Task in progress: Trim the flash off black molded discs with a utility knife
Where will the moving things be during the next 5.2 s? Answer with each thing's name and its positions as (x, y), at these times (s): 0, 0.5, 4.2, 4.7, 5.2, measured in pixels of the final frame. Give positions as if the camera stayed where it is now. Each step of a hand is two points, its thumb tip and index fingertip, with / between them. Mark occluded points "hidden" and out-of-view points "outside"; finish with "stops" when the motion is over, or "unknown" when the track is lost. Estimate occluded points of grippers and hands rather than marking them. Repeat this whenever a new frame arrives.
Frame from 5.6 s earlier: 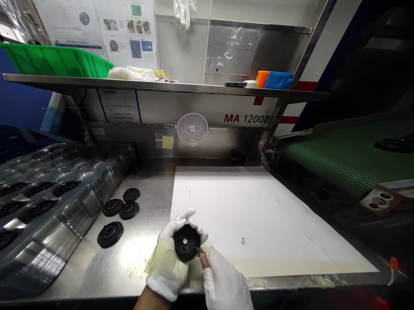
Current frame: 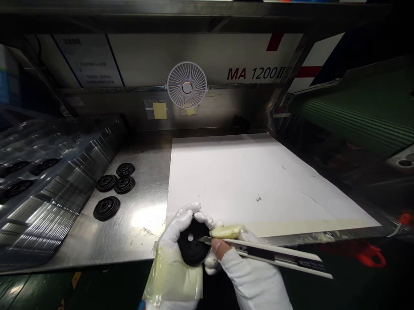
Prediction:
utility knife: (267, 254) (261, 247) (244, 119) hidden hidden
black molded disc: (194, 241) (193, 242) hidden (139, 170) (139, 170)
black molded disc: hidden hidden hidden (219, 130) (187, 208)
right hand: (207, 234)/(210, 237) (208, 234)/(211, 233) (241, 122)/(243, 123) (227, 136)/(224, 137) unknown

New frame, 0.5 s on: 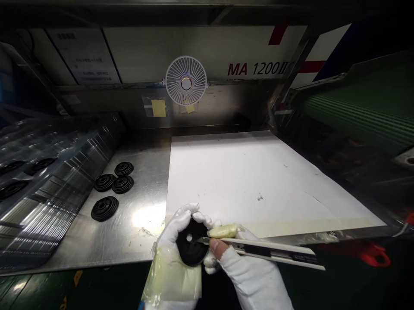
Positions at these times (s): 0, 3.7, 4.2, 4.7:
utility knife: (264, 251) (245, 116) hidden hidden
black molded disc: (193, 242) hidden (138, 169) (138, 169)
black molded disc: hidden hidden (219, 128) (186, 208)
right hand: (208, 237)/(211, 235) (242, 120)/(243, 120) (227, 134)/(225, 135) unknown

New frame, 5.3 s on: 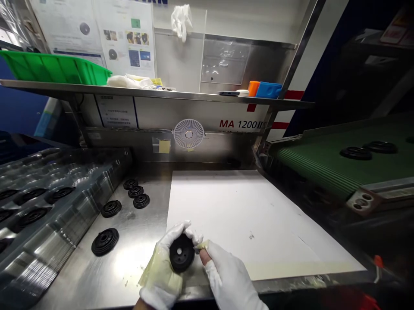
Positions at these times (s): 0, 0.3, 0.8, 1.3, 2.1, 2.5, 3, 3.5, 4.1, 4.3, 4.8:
utility knife: (199, 248) (195, 252) (193, 263) (190, 259) (190, 259) (187, 262) (193, 261) (194, 261) (193, 262) (196, 259) (199, 256)
black molded disc: (182, 252) (183, 251) (184, 249) (185, 245) (183, 247) (182, 248) (182, 251) (183, 252) (185, 249) stops
left hand: (186, 224)/(189, 225) (185, 225)/(186, 222) (181, 225)/(184, 220) (181, 223)/(183, 217) (184, 226)/(186, 216) (183, 222)/(183, 218) (182, 225)/(183, 221) (182, 228)/(182, 217) (182, 229)/(180, 216) (183, 233)/(185, 218) (184, 224)/(186, 218)
right hand: (204, 251)/(201, 258) (201, 254)/(201, 265) (202, 259)/(202, 271) (197, 264)/(195, 273) (197, 262)/(195, 271) (194, 266)/(192, 275) (198, 267)/(194, 274) (200, 267)/(196, 274) (198, 267)/(196, 276) (201, 264)/(197, 271) (205, 265)/(200, 272)

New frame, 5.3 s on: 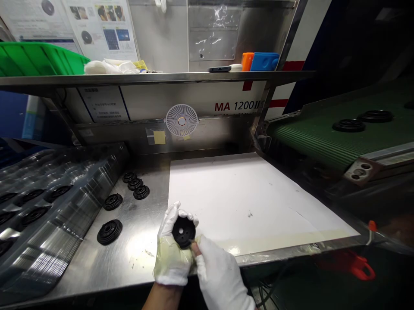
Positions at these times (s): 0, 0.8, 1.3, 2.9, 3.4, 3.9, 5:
utility knife: (192, 242) (196, 240) (197, 240) hidden hidden (281, 276) hidden
black molded disc: (184, 232) (182, 236) (183, 238) outside outside (181, 278) (181, 263)
left hand: (178, 210)/(178, 205) (180, 214)/(183, 207) (182, 216)/(185, 210) (182, 301)/(186, 278) outside/(197, 295) (175, 245)/(184, 242) (177, 232)/(195, 239)

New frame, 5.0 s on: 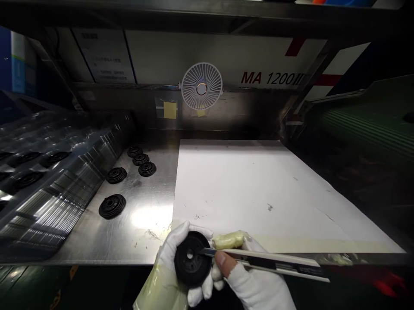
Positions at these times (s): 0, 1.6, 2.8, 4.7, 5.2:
utility knife: hidden hidden (267, 272) (253, 126) (241, 150)
black molded disc: (193, 258) (196, 265) (193, 269) hidden hidden
left hand: (188, 221)/(210, 233) (190, 227)/(212, 234) (206, 254)/(205, 249) unknown

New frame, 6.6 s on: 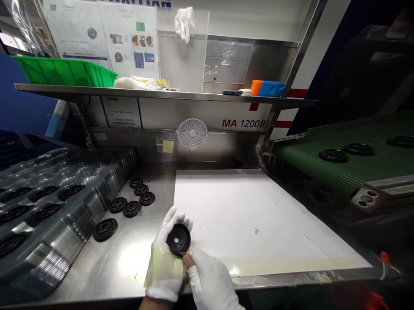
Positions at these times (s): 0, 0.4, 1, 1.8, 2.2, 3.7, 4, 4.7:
utility knife: (184, 254) (190, 250) (190, 250) (186, 252) (185, 255) (239, 234) hidden hidden
black molded disc: (179, 240) (180, 244) (179, 244) (179, 242) (181, 242) (186, 239) (201, 239) (202, 241)
left hand: (175, 221)/(174, 211) (178, 218)/(178, 213) (177, 218)/(179, 214) (178, 224)/(180, 213) (178, 221)/(178, 213) (183, 217)/(188, 213) (194, 211)/(204, 210) (197, 214)/(204, 212)
right hand: (191, 256)/(188, 264) (197, 253)/(194, 263) (195, 254)/(190, 261) (194, 256)/(189, 262) (193, 259)/(189, 267) (239, 251)/(238, 238) unknown

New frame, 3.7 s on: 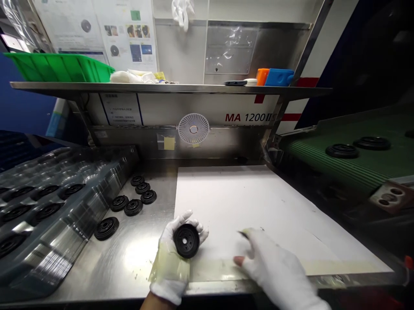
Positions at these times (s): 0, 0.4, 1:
black molded disc: (186, 240) (202, 240) (203, 242)
left hand: (184, 218)/(189, 213) (194, 211)/(205, 210) (198, 214)/(206, 212)

